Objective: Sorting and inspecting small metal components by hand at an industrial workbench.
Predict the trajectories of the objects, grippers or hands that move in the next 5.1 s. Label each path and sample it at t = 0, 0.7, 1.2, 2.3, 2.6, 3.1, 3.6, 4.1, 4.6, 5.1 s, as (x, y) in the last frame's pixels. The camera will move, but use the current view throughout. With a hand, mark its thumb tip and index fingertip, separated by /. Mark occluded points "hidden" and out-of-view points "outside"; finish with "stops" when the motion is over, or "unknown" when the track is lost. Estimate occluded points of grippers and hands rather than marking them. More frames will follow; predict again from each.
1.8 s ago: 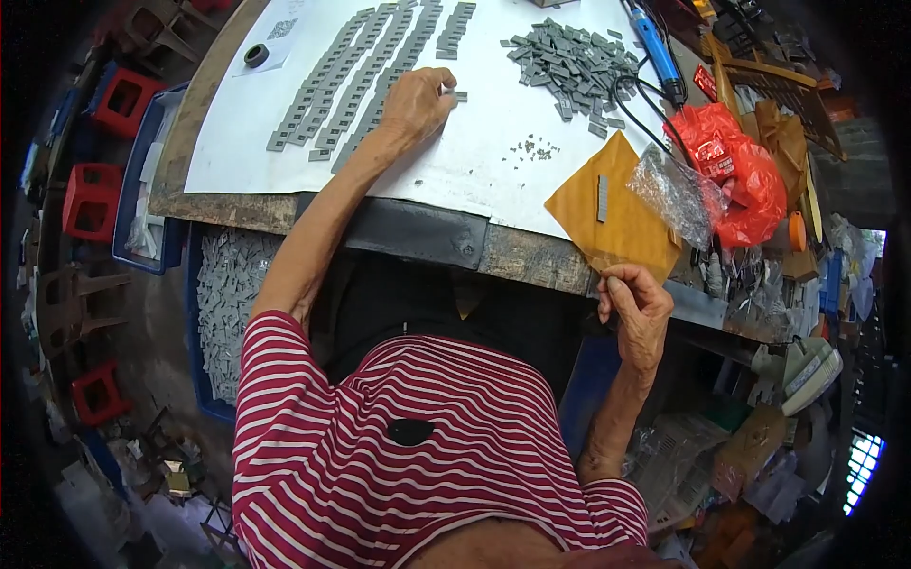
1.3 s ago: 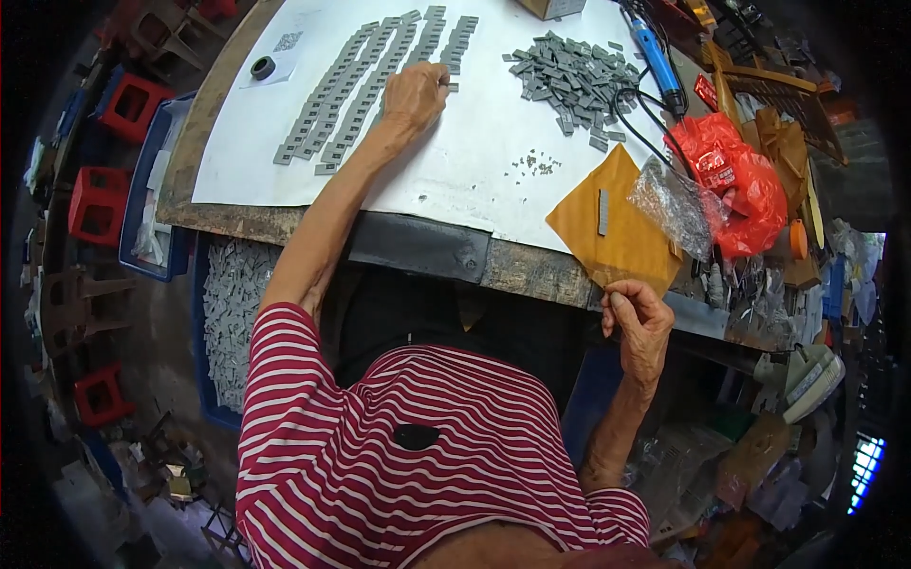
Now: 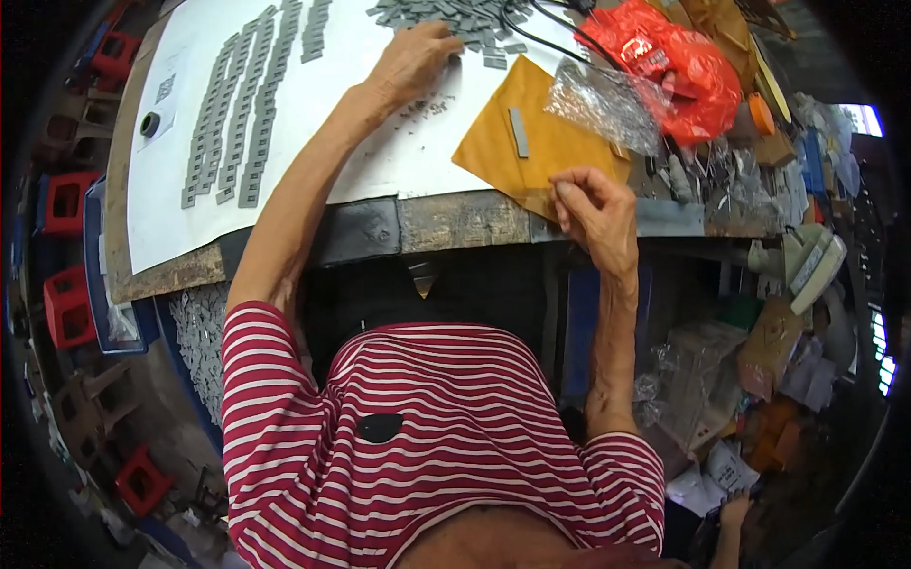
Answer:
small grey slotted plate: (455, 50) (444, 55) (402, 119) (444, 163) (444, 162) (433, 163) (438, 174) (442, 174) (435, 163) (346, 87)
tiny metal insert: hidden hidden hidden (537, 128) (518, 146) (458, 161) (455, 172) (457, 171) hidden hidden
left hand: (443, 54)/(456, 46) (434, 55)/(437, 40) (408, 125)/(413, 108) (442, 154)/(448, 143) (437, 153)/(444, 149) (427, 157)/(435, 150) (436, 166)/(446, 161) (441, 166)/(450, 162) (439, 167)/(443, 147) (350, 93)/(348, 82)
right hand: (562, 185)/(555, 184) (526, 110)/(526, 105) (527, 110)/(528, 109) (546, 122)/(540, 129) (528, 137)/(522, 140) (469, 158)/(468, 156) (464, 169)/(465, 164) (462, 169)/(460, 166) (458, 155)/(457, 155) (487, 137)/(476, 131)

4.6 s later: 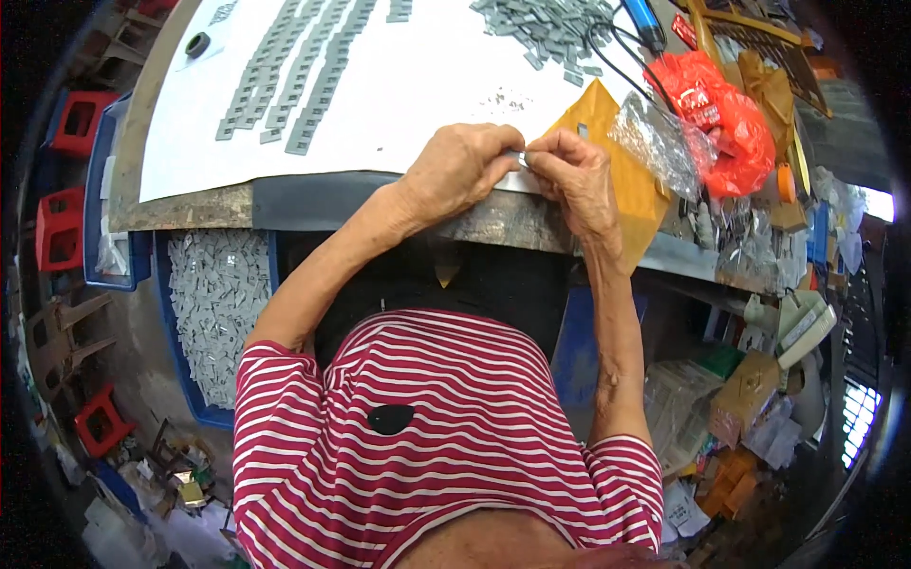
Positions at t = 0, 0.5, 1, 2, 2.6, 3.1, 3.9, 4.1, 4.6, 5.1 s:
small grey slotted plate: (517, 158) (432, 59) (401, 34) (400, 23) stops
left hand: (511, 162)/(519, 144) (428, 66)/(428, 54) (400, 36)/(393, 27) (417, 52)/(421, 43) (449, 76)/(459, 69) (449, 79)/(460, 75) (452, 92)/(461, 85) (455, 97)/(465, 90) (455, 101)/(465, 95) (471, 83)/(479, 78)
right hand: (530, 156)/(527, 156) (567, 147)/(555, 138) (617, 189)/(608, 176) (597, 129)/(594, 123) stops

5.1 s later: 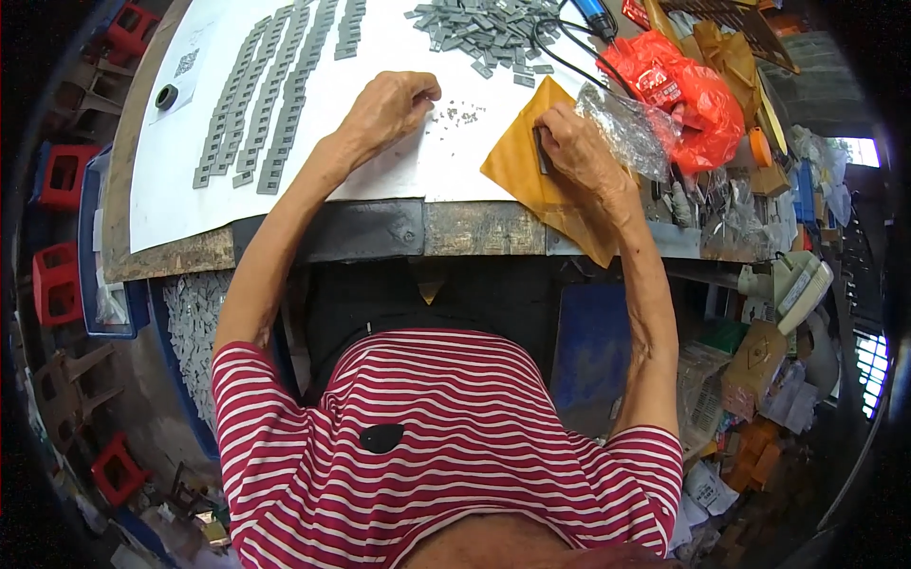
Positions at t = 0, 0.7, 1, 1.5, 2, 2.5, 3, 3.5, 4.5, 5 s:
small grey slotted plate: (481, 68) (489, 69) (483, 73) (487, 76) (476, 74) (468, 78) (458, 160) (446, 171) (434, 175) (435, 177)
tiny metal insert: hidden hidden hidden hidden hidden (571, 140) (525, 169) (492, 171) (469, 177) (471, 181)
left hand: (423, 101)/(431, 95) (472, 69)/(483, 62) (468, 69)/(476, 63) (470, 72)/(467, 68) (466, 71)/(466, 66) (457, 79)/(453, 78) (453, 164)/(457, 151) (444, 177)/(447, 163) (429, 179)/(436, 169) (430, 181)/(436, 170)
right hand: (548, 128)/(545, 122) (549, 128)/(549, 120) (547, 127)/(547, 121) (550, 129)/(552, 124) (555, 128)/(555, 130) (576, 139)/(571, 142) (532, 169)/(533, 159) (494, 175)/(492, 163) (480, 174)/(471, 168) (482, 172)/(476, 166)

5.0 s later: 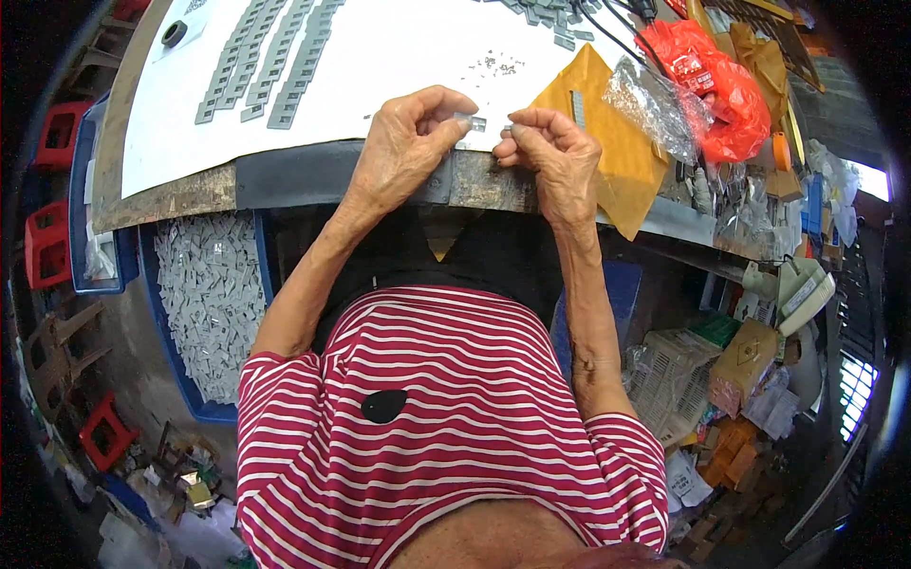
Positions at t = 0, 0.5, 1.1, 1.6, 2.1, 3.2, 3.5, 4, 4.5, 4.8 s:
small grey slotted plate: (473, 122) (487, 122) (505, 135) (506, 136) (503, 141) (482, 98) (412, 41) (395, 35) (383, 15) (381, 4)
left hand: (465, 127)/(471, 117) (478, 127)/(486, 114) (496, 132)/(504, 126) (496, 139)/(503, 124) (495, 141)/(503, 127) (472, 107)/(471, 90) (410, 49)/(406, 39) (388, 39)/(385, 27) (379, 19)/(378, 11) (371, 6)/(372, 0)
right hand: (519, 125)/(512, 119) (520, 127)/(512, 124) (525, 134)/(524, 131) (521, 138)/(519, 134) (519, 138)/(516, 134) (527, 111)/(513, 104) (554, 149)/(540, 139) (569, 191)/(557, 181) (590, 201)/(580, 191) (599, 203)/(589, 193)

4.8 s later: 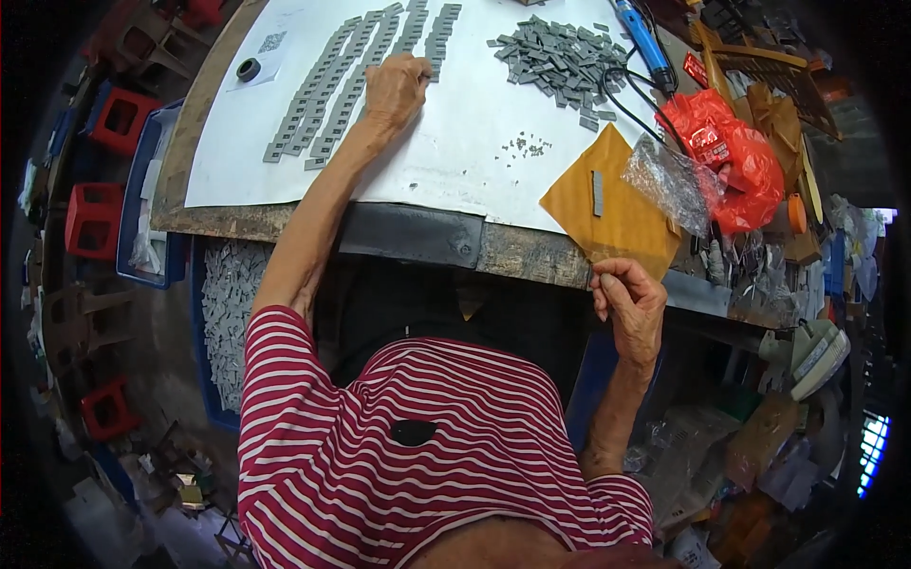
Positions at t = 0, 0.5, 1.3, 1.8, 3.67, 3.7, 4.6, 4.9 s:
small grey slotted plate: (588, 124) (588, 124) (588, 124) (592, 125) (568, 209) stops
left hand: (423, 78)/(424, 73) (423, 76)/(425, 70) (540, 111)/(549, 108) (583, 118)/(588, 118) (569, 218)/(573, 204) (567, 217)/(572, 204) (562, 220)/(563, 211) (561, 217)/(564, 212)
right hand: (608, 274)/(601, 265) (626, 191)/(620, 188) (608, 174)/(607, 172) (607, 173)/(610, 170) (574, 236)/(578, 228) (574, 237)/(578, 227) (577, 225)/(570, 229) (579, 228)/(574, 235)

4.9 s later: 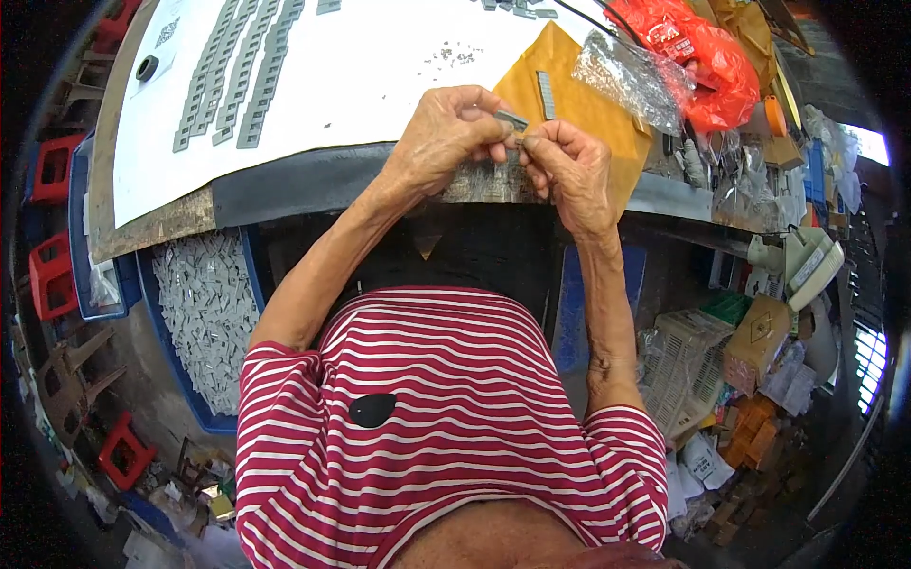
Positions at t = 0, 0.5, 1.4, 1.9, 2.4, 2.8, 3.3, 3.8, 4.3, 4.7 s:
small grey slotted plate: (511, 119) (512, 120) (504, 140) (499, 146) (492, 146) (481, 132) (406, 78) (341, 24) (334, 21) (325, 15)
left hand: (506, 127)/(509, 121) (500, 113)/(512, 121) (499, 142)/(509, 127) (494, 148)/(503, 135) (488, 147)/(495, 138) (469, 141)/(474, 121) (411, 89)/(407, 76) (341, 30)/(332, 24) (332, 25)/(327, 19) (322, 18)/(321, 12)
right hand: (531, 136)/(527, 145) (536, 128)/(530, 134) (524, 142)/(526, 150) (518, 143)/(513, 144) (510, 140)/(505, 142) (495, 125)/(494, 130) (481, 89)/(468, 89) (497, 144)/(484, 142) (503, 177)/(492, 170) (524, 185)/(514, 178)

